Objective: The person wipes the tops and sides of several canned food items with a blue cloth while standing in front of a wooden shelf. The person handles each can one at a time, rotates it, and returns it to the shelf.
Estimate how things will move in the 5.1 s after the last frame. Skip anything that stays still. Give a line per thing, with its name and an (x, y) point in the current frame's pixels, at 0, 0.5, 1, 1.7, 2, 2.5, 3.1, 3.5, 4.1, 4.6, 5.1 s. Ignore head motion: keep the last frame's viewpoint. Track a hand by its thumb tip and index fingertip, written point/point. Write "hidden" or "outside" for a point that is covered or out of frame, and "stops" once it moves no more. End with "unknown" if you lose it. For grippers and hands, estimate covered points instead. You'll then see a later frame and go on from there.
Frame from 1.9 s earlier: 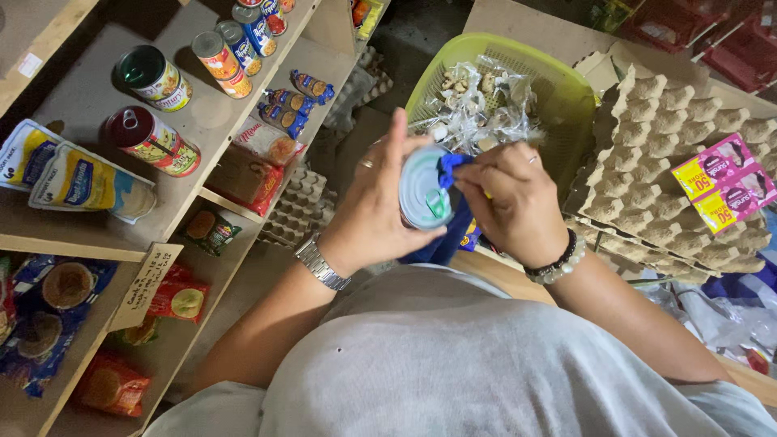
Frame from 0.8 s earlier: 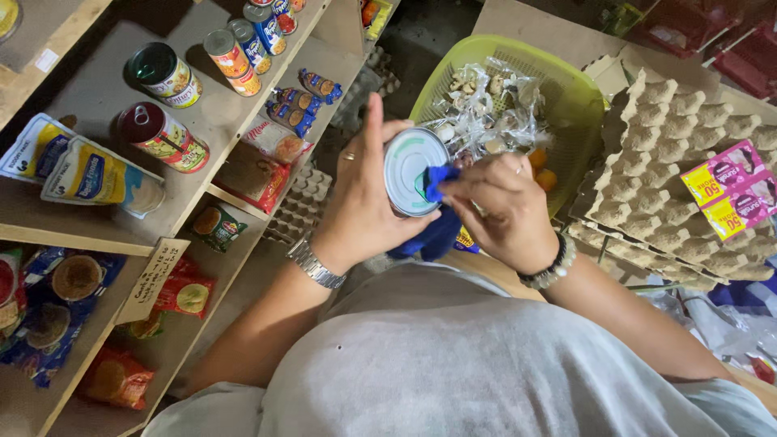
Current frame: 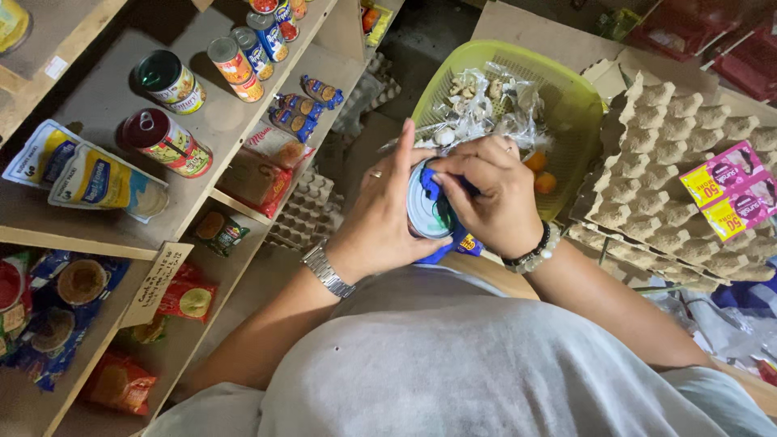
short pull-tab food can: (430, 200) (431, 183) (424, 196) (391, 178) (402, 185) (432, 187) (418, 176) (404, 162) (442, 190) (391, 177) (343, 166)
blue cloth: (444, 231) (426, 214) (428, 241) (422, 225) (423, 227) (439, 235) (440, 163) (433, 200) (446, 234) (391, 183) (372, 232)
left hand: (445, 240)/(402, 120) (433, 220)/(396, 111) (440, 235)/(398, 127) (422, 216)/(347, 120) (422, 190)/(384, 146) (442, 229)/(375, 114) (446, 202)/(400, 148) (437, 186)/(383, 129) (457, 239)/(419, 145) (393, 174)/(406, 152) (374, 178)/(316, 130)
right hand: (439, 180)/(438, 168) (428, 225)/(423, 214) (419, 205)/(418, 192) (443, 188)/(442, 183) (444, 180)/(433, 163) (470, 146)/(423, 156) (454, 132)/(431, 122) (447, 168)/(443, 128) (502, 127)/(423, 143) (423, 218)/(384, 155) (362, 142)/(320, 159)

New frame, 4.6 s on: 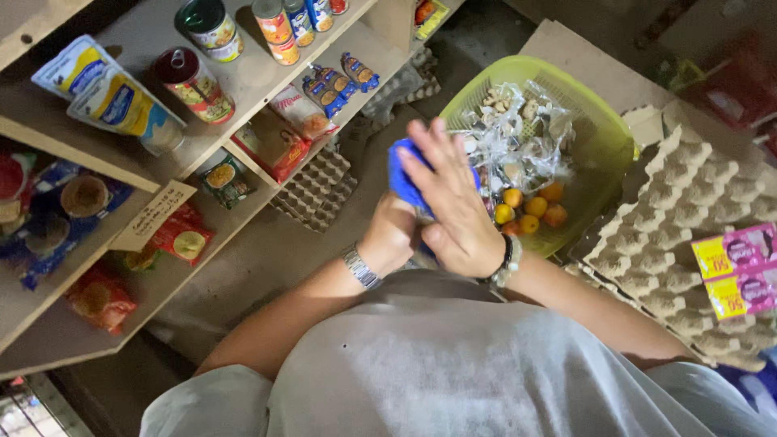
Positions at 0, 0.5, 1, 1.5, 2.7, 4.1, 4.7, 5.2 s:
short pull-tab food can: (407, 169) (356, 141) (291, 96) (260, 47) (266, 53) (250, 29) outside (224, 8)
blue cloth: (415, 180) (382, 223) (352, 130) (337, 124) (377, 126) (375, 117) (405, 38) (355, 88)
left hand: (419, 171)/(437, 151) (398, 170)/(354, 106) (342, 151)/(324, 78) (312, 76)/(272, 29) (282, 77)/(269, 43) (251, 59)/outside (268, 76)/(245, 14) (331, 113)/(348, 89)
right hand: (438, 223)/(415, 149) (396, 130)/(349, 137) (364, 79)/(324, 89) (372, 75)/(341, 83) (421, 77)/(390, 87) (414, 77)/(393, 81) outside (380, 68)/(365, 67)

